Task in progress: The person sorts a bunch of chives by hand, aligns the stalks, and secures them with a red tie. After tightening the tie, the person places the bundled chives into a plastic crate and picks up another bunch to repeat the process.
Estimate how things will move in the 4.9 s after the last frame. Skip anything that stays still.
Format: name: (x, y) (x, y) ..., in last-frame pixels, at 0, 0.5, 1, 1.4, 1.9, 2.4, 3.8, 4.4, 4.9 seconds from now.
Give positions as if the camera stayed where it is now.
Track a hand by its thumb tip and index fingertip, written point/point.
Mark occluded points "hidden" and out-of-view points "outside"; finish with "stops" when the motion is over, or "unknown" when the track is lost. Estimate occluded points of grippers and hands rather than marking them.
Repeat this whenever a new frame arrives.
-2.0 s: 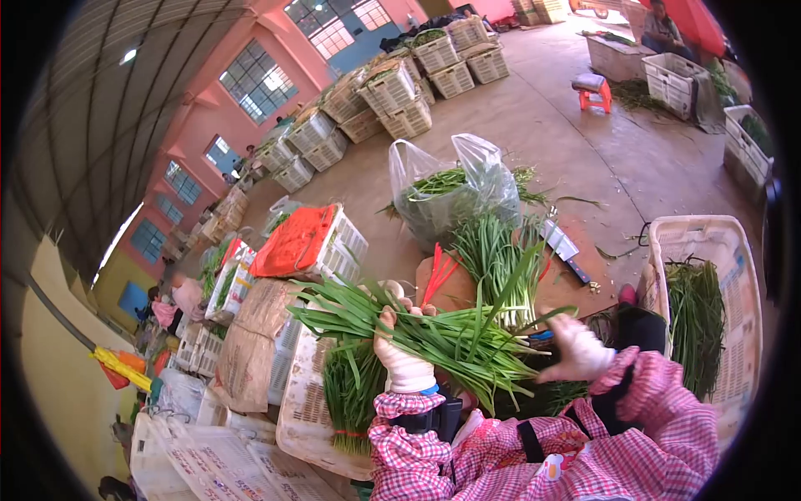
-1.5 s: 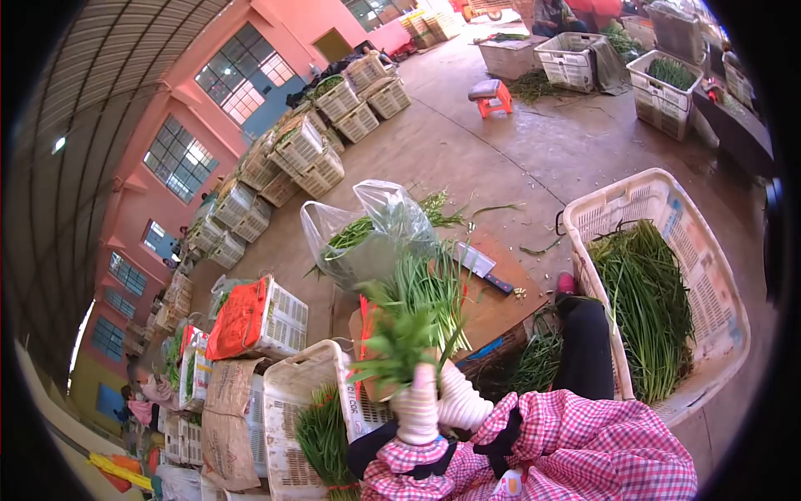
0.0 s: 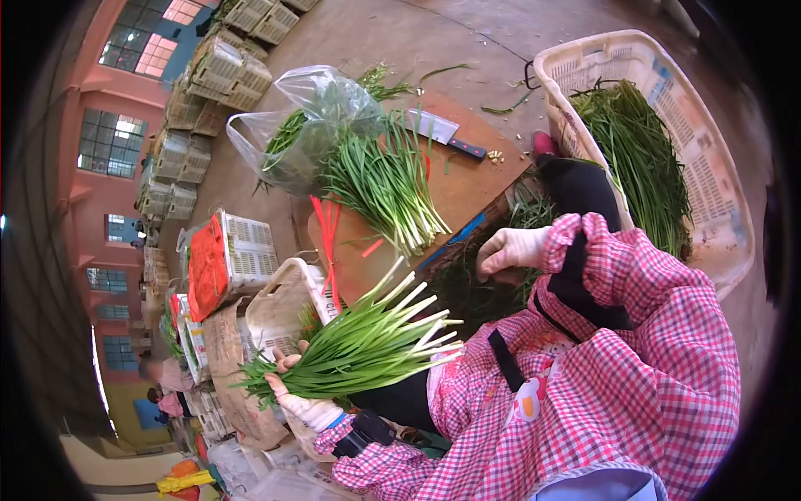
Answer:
bunch of green chives: (354, 348) (349, 353) (314, 361) (317, 357) (345, 345) (330, 348) (331, 352) (327, 361) (341, 353)
left hand: (267, 373)/(276, 348) (269, 384)/(275, 364) (255, 404)/(259, 397) (265, 402)/(273, 400) (288, 387)/(295, 384) (261, 375)/(268, 369) (257, 390)/(265, 382) (266, 398)/(270, 385) (263, 393)/(269, 381)
right hand: (483, 271)/(485, 281) (443, 330)/(445, 329) (483, 293)/(477, 280) (386, 311)/(379, 313) (395, 295)/(394, 299) (437, 346)/(446, 356) (425, 316)/(425, 321) (399, 323)/(392, 326) (396, 315)/(395, 309)

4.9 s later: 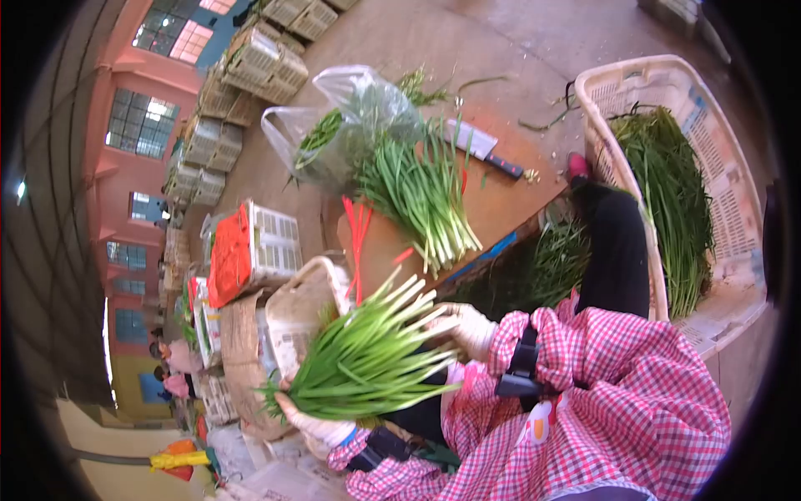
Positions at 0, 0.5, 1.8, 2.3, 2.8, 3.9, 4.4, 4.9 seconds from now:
bunch of green chives: (363, 361) (364, 353) hidden (356, 336) (355, 343) (343, 341) (334, 348) (340, 359)
left hand: (279, 392)/(286, 381) (267, 363)/(280, 364) unknown
right hand: (422, 330)/(421, 323) (463, 328)/(452, 330) (486, 354)/(482, 353) (422, 332)/(412, 326) (464, 349)/(443, 358) (434, 338)/(424, 336) (496, 366)/(485, 362) (442, 280)/(432, 259)

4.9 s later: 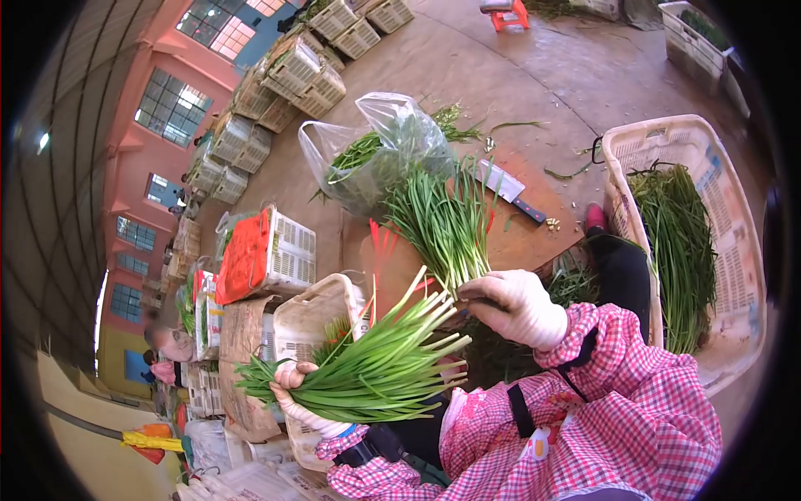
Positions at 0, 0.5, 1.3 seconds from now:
bunch of green chives: (367, 369) (372, 386) (367, 395)
left hand: (274, 380)/(285, 387) (278, 385)/(287, 392) (275, 399)/(278, 401)
right hand: (472, 309)/(466, 289) (468, 343)/(456, 329) (478, 349)/(472, 337)

